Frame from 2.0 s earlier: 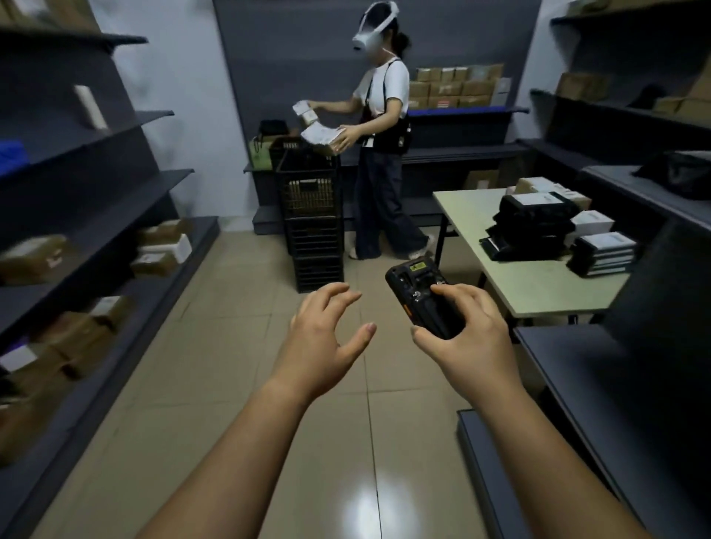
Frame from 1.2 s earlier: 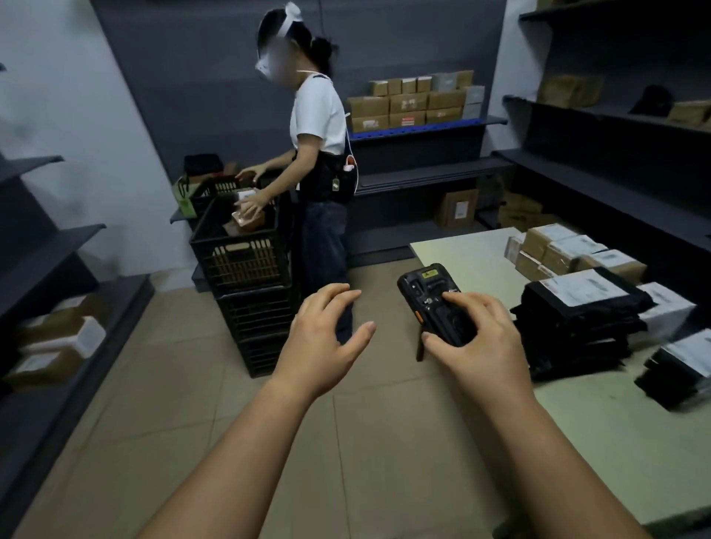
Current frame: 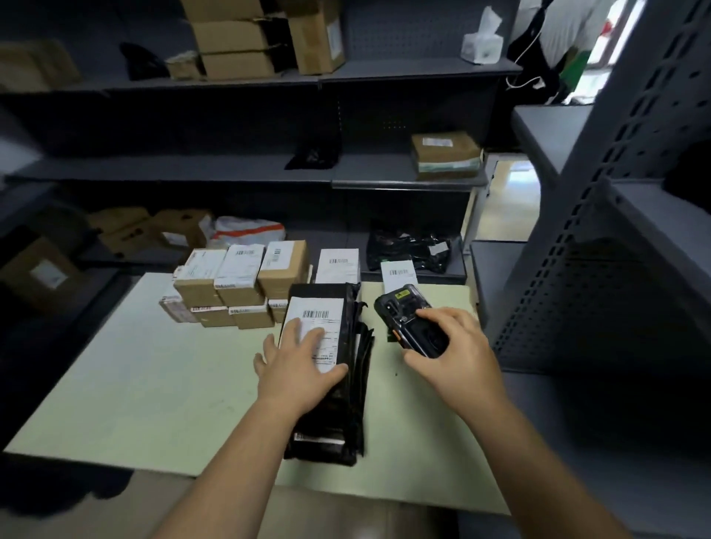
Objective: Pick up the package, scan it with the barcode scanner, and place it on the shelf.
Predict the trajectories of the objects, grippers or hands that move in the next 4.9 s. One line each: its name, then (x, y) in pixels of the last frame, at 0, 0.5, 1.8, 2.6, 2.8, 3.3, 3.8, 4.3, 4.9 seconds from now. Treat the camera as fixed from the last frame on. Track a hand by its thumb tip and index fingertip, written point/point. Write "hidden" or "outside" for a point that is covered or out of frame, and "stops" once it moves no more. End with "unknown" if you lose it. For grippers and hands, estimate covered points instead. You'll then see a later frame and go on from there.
black handheld barcode scanner: (410, 320) (369, 308) (279, 130) (296, 141) (287, 155) (249, 203) hidden hidden hidden
black plastic package with white label: (319, 333) (310, 327) (178, 104) (221, 70) (202, 67) (107, 104) hidden hidden hidden
left hand: (346, 362)/(321, 328) (328, 368)/(310, 328) (234, 184)/(190, 137) (269, 164)/(232, 114) (255, 167)/(214, 115) (186, 219)/(128, 159) unknown
right hand: (407, 353)/(416, 312) (360, 337)/(374, 300) (270, 182)/(285, 112) (295, 199)/(307, 129) (285, 212)/(301, 139) (243, 275)/(261, 173) unknown

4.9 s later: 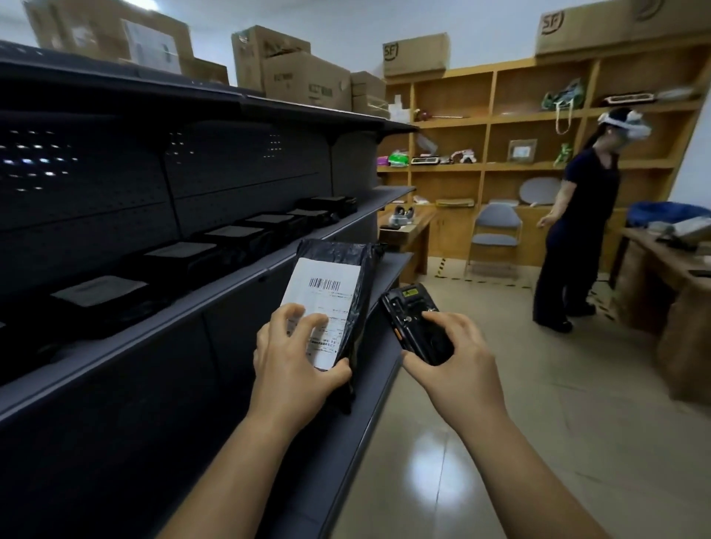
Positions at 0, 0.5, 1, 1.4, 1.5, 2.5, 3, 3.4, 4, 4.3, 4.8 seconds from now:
black handheld barcode scanner: (417, 322) (501, 253) (462, 216) (452, 201) (447, 199) (390, 185) (387, 186) (384, 184) (395, 188) (402, 212) (403, 287)
black plastic package with white label: (327, 311) (449, 236) (429, 208) (428, 194) (424, 191) (366, 189) (369, 189) (358, 192) (355, 193) (355, 193) hidden
left hand: (346, 364)/(326, 322) (458, 264)/(446, 246) (439, 225)/(427, 216) (436, 207)/(426, 200) (432, 204)/(421, 197) (379, 189)/(366, 187) (382, 188)/(370, 191) (370, 192)/(359, 192) (394, 194)/(382, 193) (407, 219)/(394, 218) (440, 293)/(433, 305)
right hand: (404, 354)/(419, 314) (493, 266)/(506, 246) (458, 227)/(465, 212) (450, 209)/(454, 198) (445, 206)/(448, 195) (392, 193)/(389, 183) (390, 193)/(386, 184) (387, 191)/(383, 182) (399, 196)/(394, 187) (408, 221)/(399, 210) (416, 295)/(398, 286)

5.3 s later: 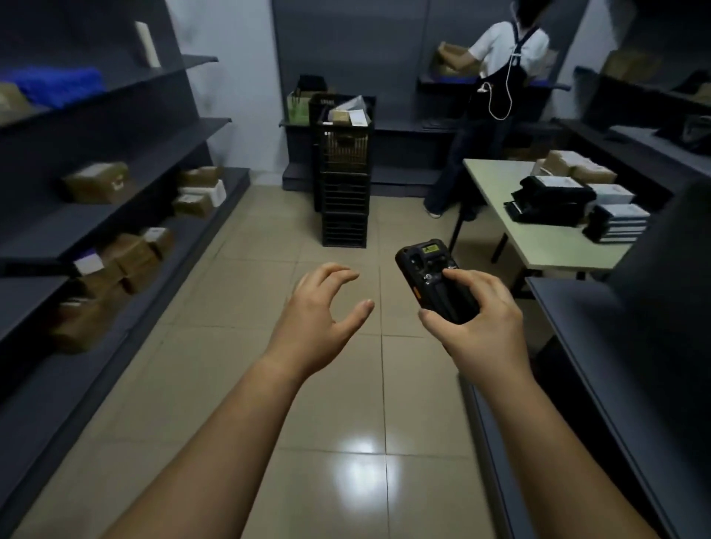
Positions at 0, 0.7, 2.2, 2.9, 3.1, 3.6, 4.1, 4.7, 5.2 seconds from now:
black handheld barcode scanner: (435, 281) (430, 128) (570, 171) (573, 179) (571, 173) (603, 95) (600, 60) stops
black plastic package with white label: (554, 187) (554, 187) (554, 187) (555, 186) (551, 181) (597, 92) (614, 61) (639, 44) (637, 44)
left hand: (368, 300)/(357, 273) (399, 137)/(395, 127) (542, 171)/(548, 171) (546, 188)/(557, 184) (543, 184)/(553, 179) (580, 107)/(591, 94) (595, 82)/(605, 66) (614, 73)/(624, 55) (611, 74)/(620, 54)
right hand: (424, 314)/(439, 271) (422, 143)/(433, 124) (555, 173)/(574, 171) (559, 180)/(578, 180) (558, 175)/(577, 174) (589, 102)/(612, 92) (586, 70)/(607, 56) (592, 64)/(612, 49) (590, 66)/(612, 53)

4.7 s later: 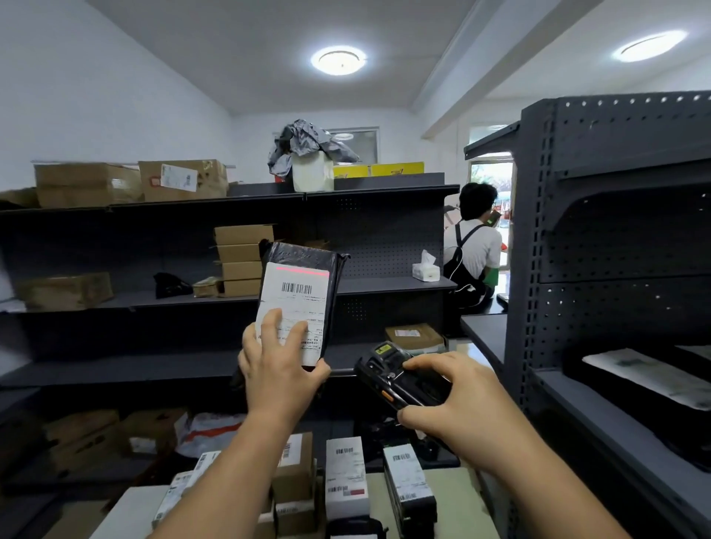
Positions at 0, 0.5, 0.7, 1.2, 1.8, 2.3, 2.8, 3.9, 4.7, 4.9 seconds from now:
black handheld barcode scanner: (400, 378) (420, 389) (419, 398) (635, 450) hidden hidden hidden hidden outside outside
black plastic package with white label: (297, 309) (302, 311) (290, 325) (438, 364) hidden hidden hidden hidden outside outside
left hand: (323, 367)/(305, 334) (326, 373)/(308, 338) (315, 392)/(297, 356) (478, 468)/(449, 401) unknown
right hand: (403, 412)/(399, 363) (425, 424)/(418, 371) (424, 437)/(417, 384) (609, 508)/(631, 431) unknown

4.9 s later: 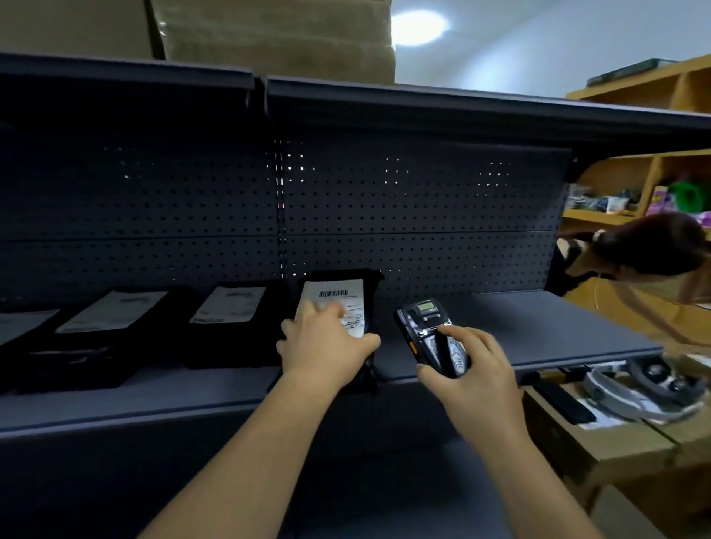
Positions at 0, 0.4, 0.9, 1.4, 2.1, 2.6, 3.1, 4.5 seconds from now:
black handheld barcode scanner: (432, 338) (445, 323) (447, 320) (400, 339) outside hidden hidden hidden
black plastic package with white label: (337, 320) (349, 317) (356, 308) (361, 308) hidden hidden hidden hidden
left hand: (373, 336)/(344, 311) (379, 322)/(345, 313) (377, 326)/(352, 316) (334, 367)/(308, 337) unknown
right hand: (421, 368)/(437, 327) (436, 350)/(446, 315) (440, 349)/(446, 314) (394, 374)/(400, 331) outside unknown

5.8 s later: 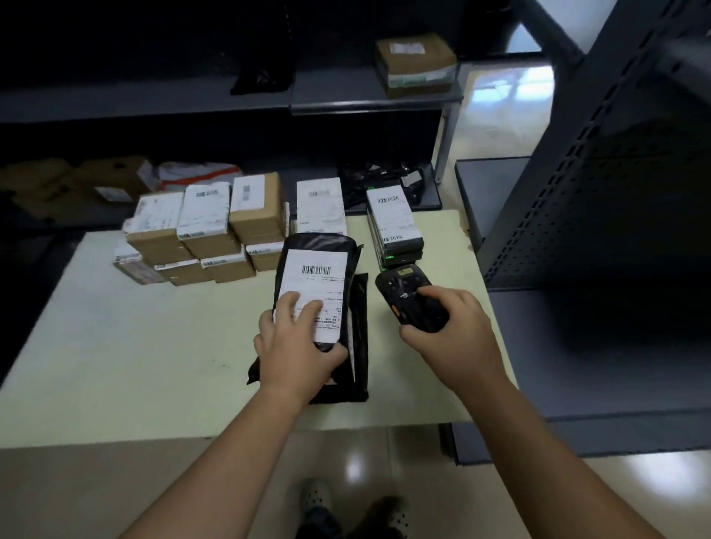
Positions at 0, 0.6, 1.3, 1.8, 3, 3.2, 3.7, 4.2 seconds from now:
black handheld barcode scanner: (412, 298) (393, 48) outside outside hidden hidden hidden hidden
black plastic package with white label: (314, 297) (170, 20) outside outside outside hidden hidden hidden
left hand: (339, 346)/(321, 307) (232, 137)/(182, 50) (191, 105)/(127, 10) (205, 49)/outside (341, 223)/outside unknown
right hand: (405, 326)/(418, 288) (369, 129)/(399, 4) (244, 63)/outside (333, 47)/outside unknown

